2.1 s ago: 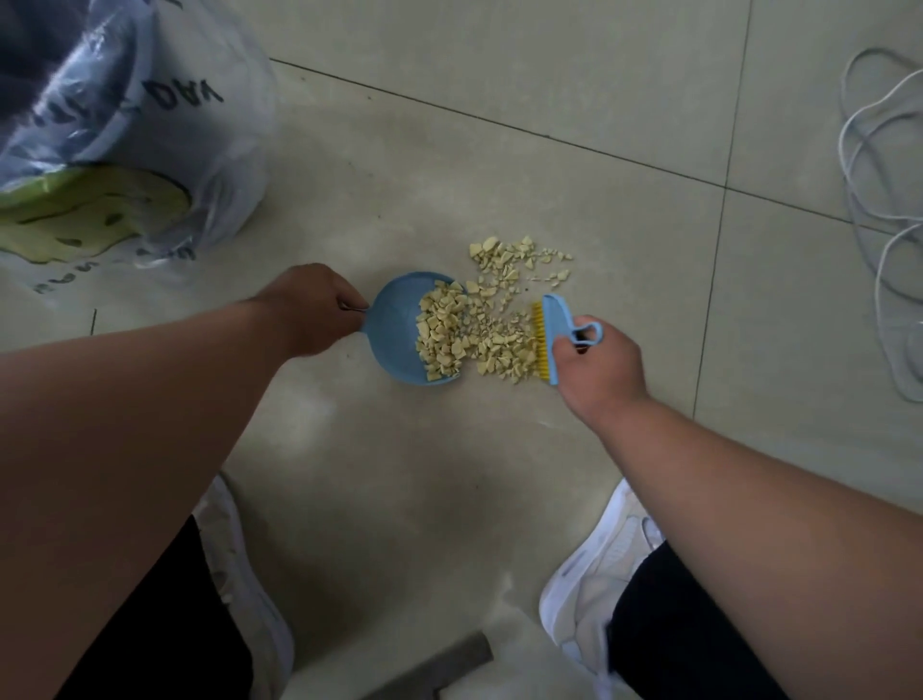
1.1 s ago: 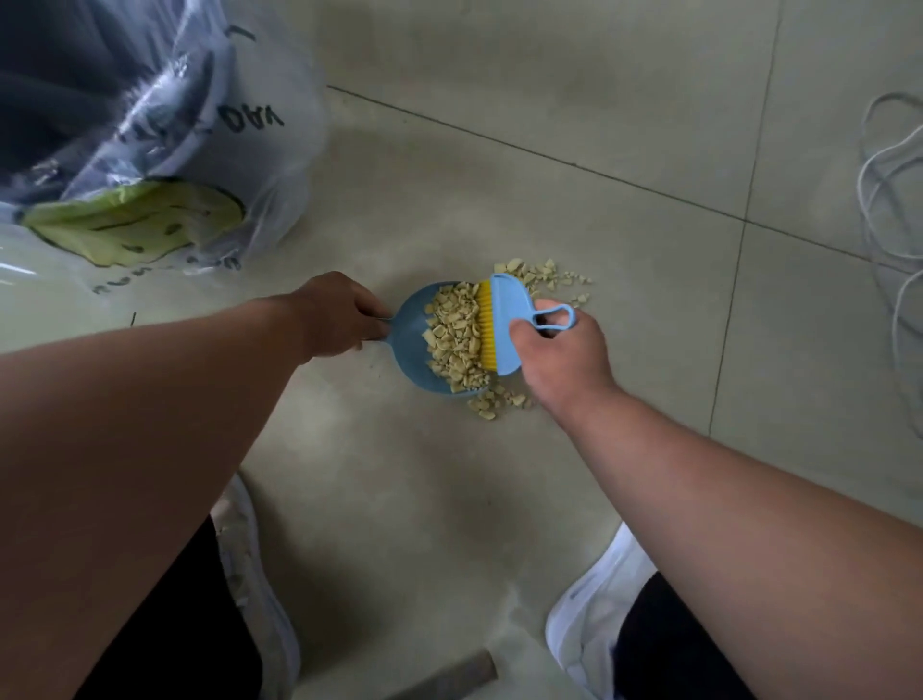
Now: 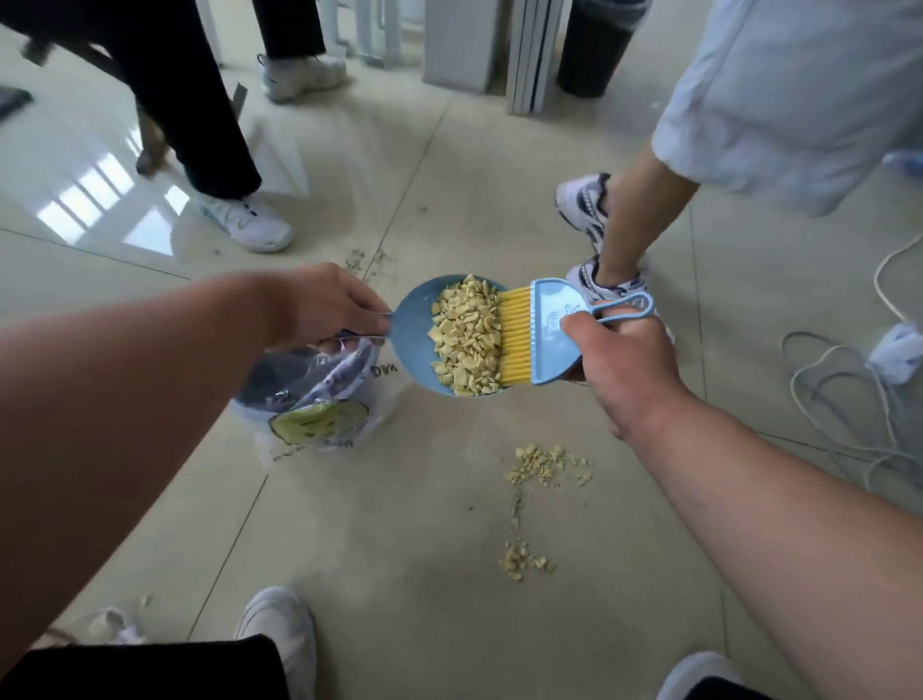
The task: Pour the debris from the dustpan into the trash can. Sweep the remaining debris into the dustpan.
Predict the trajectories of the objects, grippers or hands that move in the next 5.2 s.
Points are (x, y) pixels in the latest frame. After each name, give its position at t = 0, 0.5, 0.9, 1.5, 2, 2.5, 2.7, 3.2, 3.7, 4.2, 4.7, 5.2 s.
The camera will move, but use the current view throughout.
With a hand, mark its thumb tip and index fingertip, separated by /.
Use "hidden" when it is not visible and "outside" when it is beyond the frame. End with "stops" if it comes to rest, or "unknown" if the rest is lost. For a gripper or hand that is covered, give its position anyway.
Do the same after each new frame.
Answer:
small blue dustpan: (450, 335) (270, 331) (263, 338) (255, 340) (250, 340) (240, 339) (244, 348) (238, 337) (378, 306) (506, 387) (477, 452) (413, 468)
blue hand broom with yellow bristles: (549, 331) (353, 309) (336, 322) (290, 328) (314, 335) (280, 321) (262, 326) (327, 331) (467, 302) (563, 386) (554, 438) (483, 443)
large batch of pale yellow crumbs: (466, 336) (299, 331) (289, 340) (289, 370) (305, 365) (321, 359) stops
left hand: (385, 328)/(391, 336) (198, 345)/(207, 345) (201, 350)/(203, 355) (202, 336)/(190, 341) (186, 331)/(187, 343) (181, 330)/(172, 345) (185, 330)/(178, 346) (167, 327)/(167, 341) (303, 313)/(318, 314) (460, 390)/(458, 398) (431, 456)/(433, 461) (377, 476)/(371, 477)
right hand: (566, 322)/(562, 331) (362, 302)/(360, 313) (340, 308)/(341, 322) (303, 312)/(301, 324) (329, 319)/(324, 330) (299, 307)/(300, 314) (285, 313)/(287, 318) (348, 325)/(346, 328) (487, 309)/(481, 305) (583, 397)/(578, 392) (572, 451)/(567, 445) (490, 451)/(487, 451)

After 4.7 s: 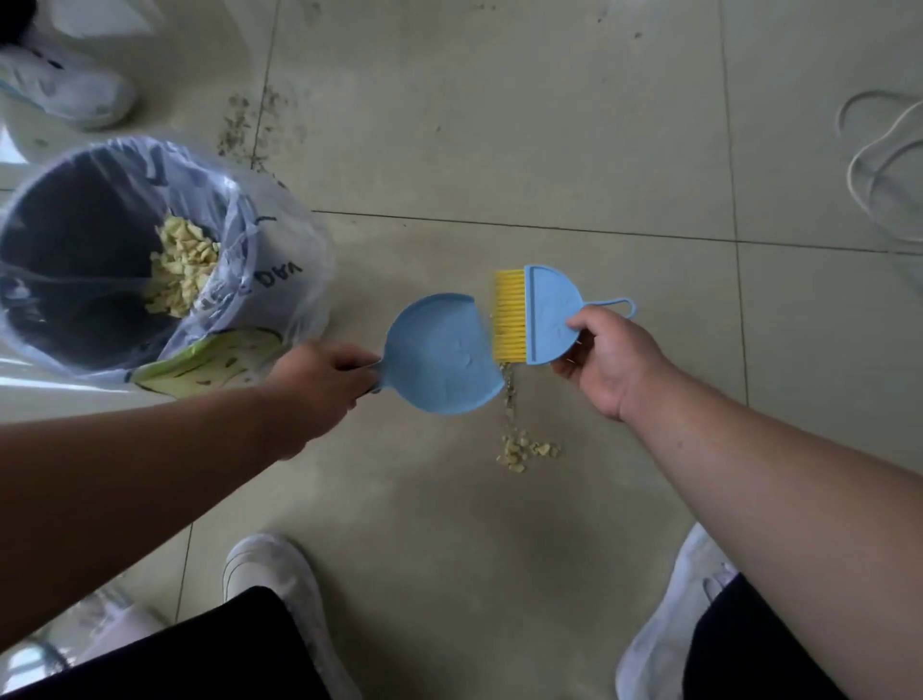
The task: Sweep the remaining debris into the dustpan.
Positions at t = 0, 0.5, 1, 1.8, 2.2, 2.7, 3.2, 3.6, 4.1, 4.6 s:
small blue dustpan: (440, 354) (370, 384) (371, 389) (394, 395) (399, 394) (389, 400) (389, 403) (385, 406) (383, 407) (391, 410)
blue hand broom with yellow bristles: (541, 313) (454, 334) (515, 346) (632, 300) (548, 328) (586, 292) (523, 340) (514, 313) (485, 364) (517, 372)
small batch of pale yellow crumbs: (522, 445) (522, 445) (522, 445) (522, 445) (529, 372) (514, 389) (512, 386) (508, 390) (510, 404) (519, 410)
left hand: (381, 372)/(385, 377) (326, 404)/(318, 407) (322, 410)/(323, 407) (339, 411)/(345, 410) (348, 405)/(353, 400) (336, 406)/(342, 402) (336, 408)/(343, 407) (331, 411)/(338, 408) (328, 413)/(334, 411) (336, 415)/(341, 413)
right hand: (566, 326)/(559, 319) (464, 343)/(461, 343) (528, 355)/(526, 355) (647, 308)/(644, 307) (572, 330)/(570, 337) (607, 303)/(603, 300) (538, 356)/(530, 339) (533, 327)/(525, 311) (524, 381)/(492, 368) (559, 383)/(530, 364)

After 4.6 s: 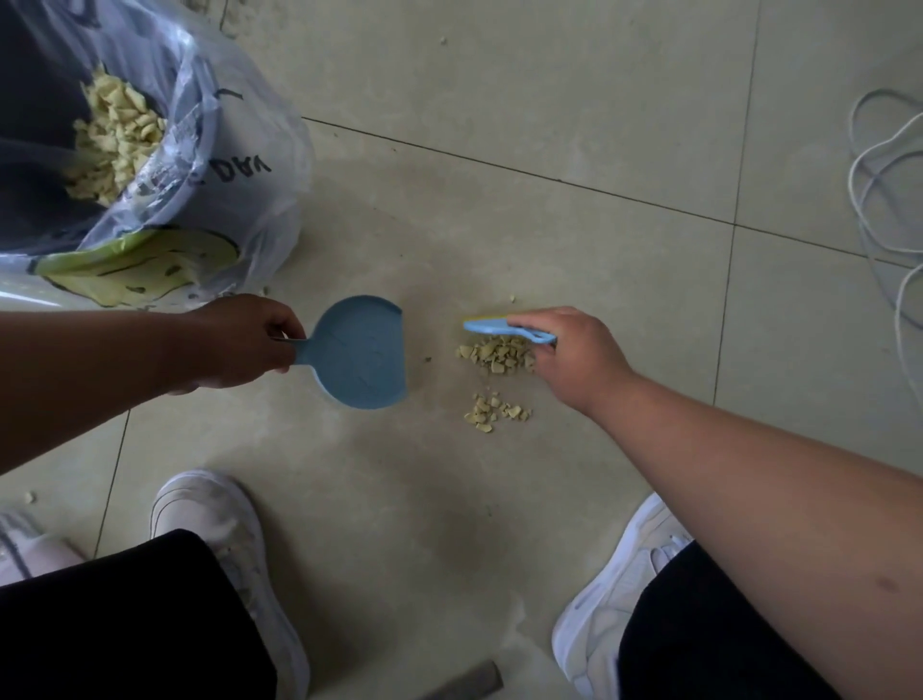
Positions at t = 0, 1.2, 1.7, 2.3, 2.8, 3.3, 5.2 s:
small blue dustpan: (359, 352) (373, 356) (379, 360) (390, 367) (394, 369) (388, 370) (335, 389)
blue hand broom with yellow bristles: (500, 328) (491, 361) (588, 336) (496, 364) (416, 353) (521, 347) (493, 304)
small batch of pale yellow crumbs: (496, 368) (491, 392) (497, 381) (478, 382) (511, 409) (416, 380) (354, 394)
left hand: (297, 350)/(303, 349) (311, 349)/(312, 361) (310, 353)/(317, 363) (327, 358)/(334, 366) (338, 367)/(341, 381) (323, 364)/(323, 381) (260, 378)/(266, 378)
right hand: (543, 344)/(515, 321) (527, 389)/(503, 363) (602, 364)/(589, 339) (494, 402)/(499, 370) (412, 391)/(419, 363) (524, 385)/(521, 378) (507, 330)/(497, 301)

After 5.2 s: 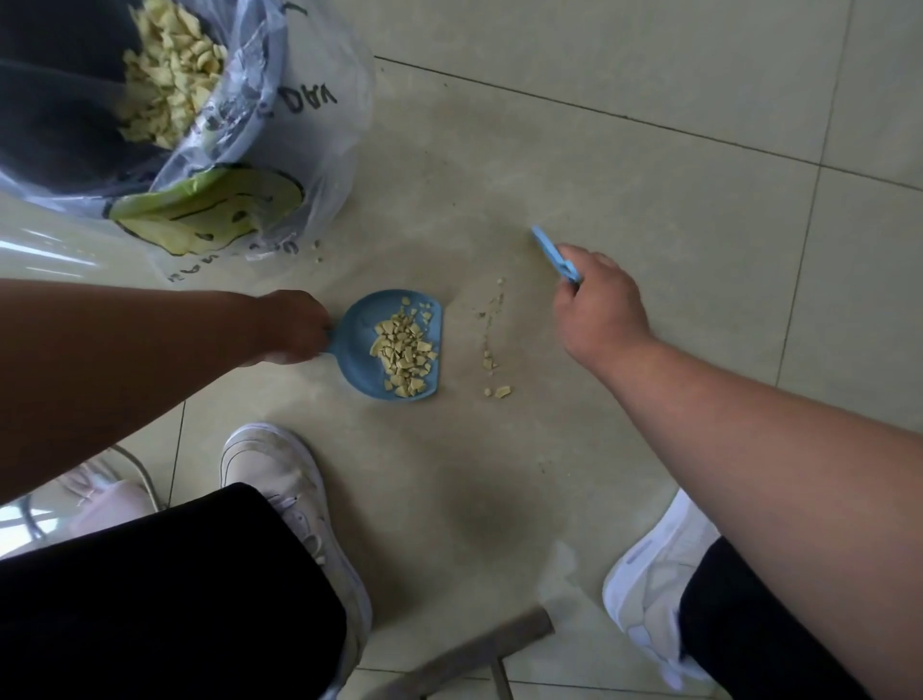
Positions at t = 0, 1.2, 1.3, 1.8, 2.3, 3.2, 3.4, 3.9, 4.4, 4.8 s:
small blue dustpan: (388, 345) (403, 348) (404, 347) (399, 349) (401, 350) (406, 355) (407, 358) (401, 362) (390, 355) (394, 357)
blue hand broom with yellow bristles: (555, 255) (599, 256) (563, 259) (586, 207) (509, 343) (498, 358) (449, 349) (464, 327) (512, 346) (512, 346)
left hand: (316, 333)/(319, 334) (358, 344)/(333, 359) (365, 346)/(333, 360) (345, 345)/(328, 359) (346, 340)/(330, 353) (348, 337)/(345, 341) (344, 345)/(342, 349) (331, 353)/(327, 364) (337, 359)/(317, 373) (341, 360)/(319, 378)
right hand: (571, 283)/(559, 252) (598, 288)/(601, 258) (568, 292)/(561, 262) (599, 239)/(587, 209) (547, 385)/(514, 346) (483, 388)/(496, 366) (433, 383)/(451, 353) (466, 364)/(467, 349) (511, 379)/(510, 373) (509, 377)/(510, 369)

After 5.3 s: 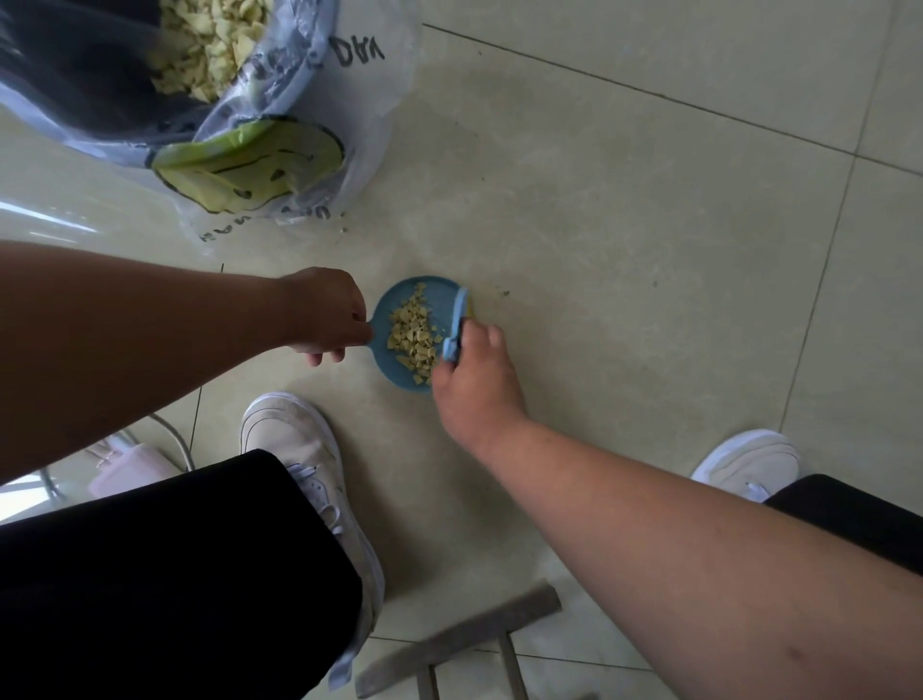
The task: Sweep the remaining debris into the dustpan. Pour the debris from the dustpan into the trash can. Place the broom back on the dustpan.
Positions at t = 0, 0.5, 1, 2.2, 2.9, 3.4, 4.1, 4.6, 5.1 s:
small blue dustpan: (418, 333) (413, 341) (417, 324) outside outside outside outside (650, 14) (678, 172)
blue hand broom with yellow bristles: (457, 322) (523, 299) (556, 296) outside outside outside outside (835, 16) (774, 177)
small batch of pale yellow crumbs: (414, 335) (415, 345) (418, 331) outside (109, 1) (210, 36) stops
left hand: (368, 333)/(347, 352) (361, 336)/(349, 349) (360, 323)/(347, 341) outside outside outside outside (530, 15)/(513, 60) (604, 171)/(584, 195)
right hand: (448, 354)/(459, 330) (523, 331)/(523, 322) (561, 319)/(559, 323) outside outside outside outside (867, 56)/(868, 16) (802, 194)/(794, 181)

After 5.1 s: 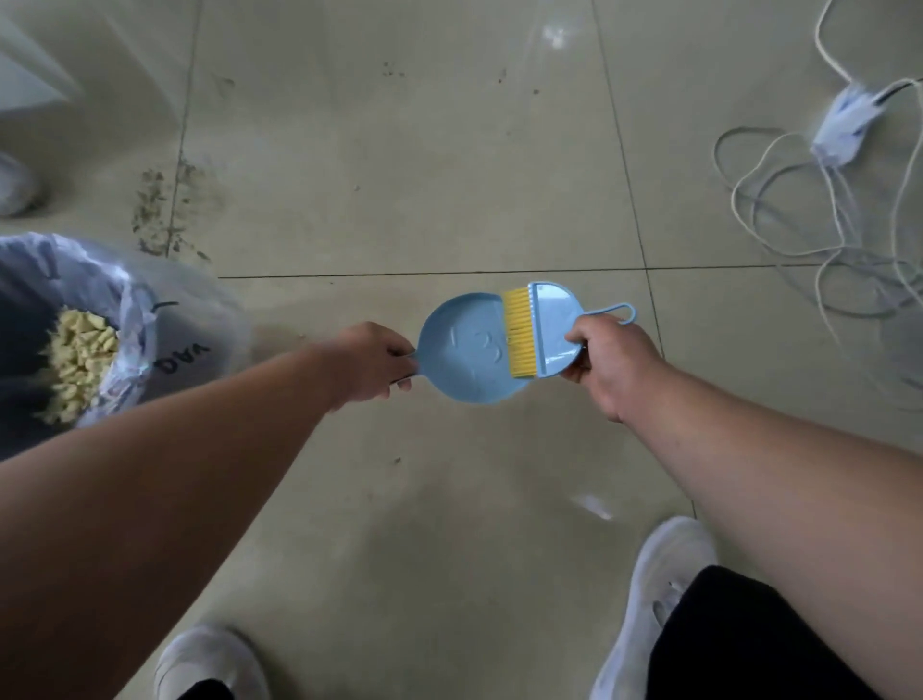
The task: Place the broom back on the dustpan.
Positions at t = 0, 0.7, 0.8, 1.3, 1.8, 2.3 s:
small blue dustpan: (473, 346) (479, 367) (481, 379) stops
blue hand broom with yellow bristles: (547, 329) (493, 358) (485, 378) (483, 392) (474, 391) (476, 391)
left hand: (417, 362)/(409, 382) (464, 422)/(474, 418) (469, 424)/(480, 426) (482, 451)/(491, 444) (474, 464)/(487, 447) (482, 467)/(485, 447)
right hand: (569, 337)/(562, 328) (518, 374)/(506, 355) (509, 390)/(495, 376) (499, 429)/(490, 418) (492, 437)/(490, 439) (482, 441)/(485, 423)

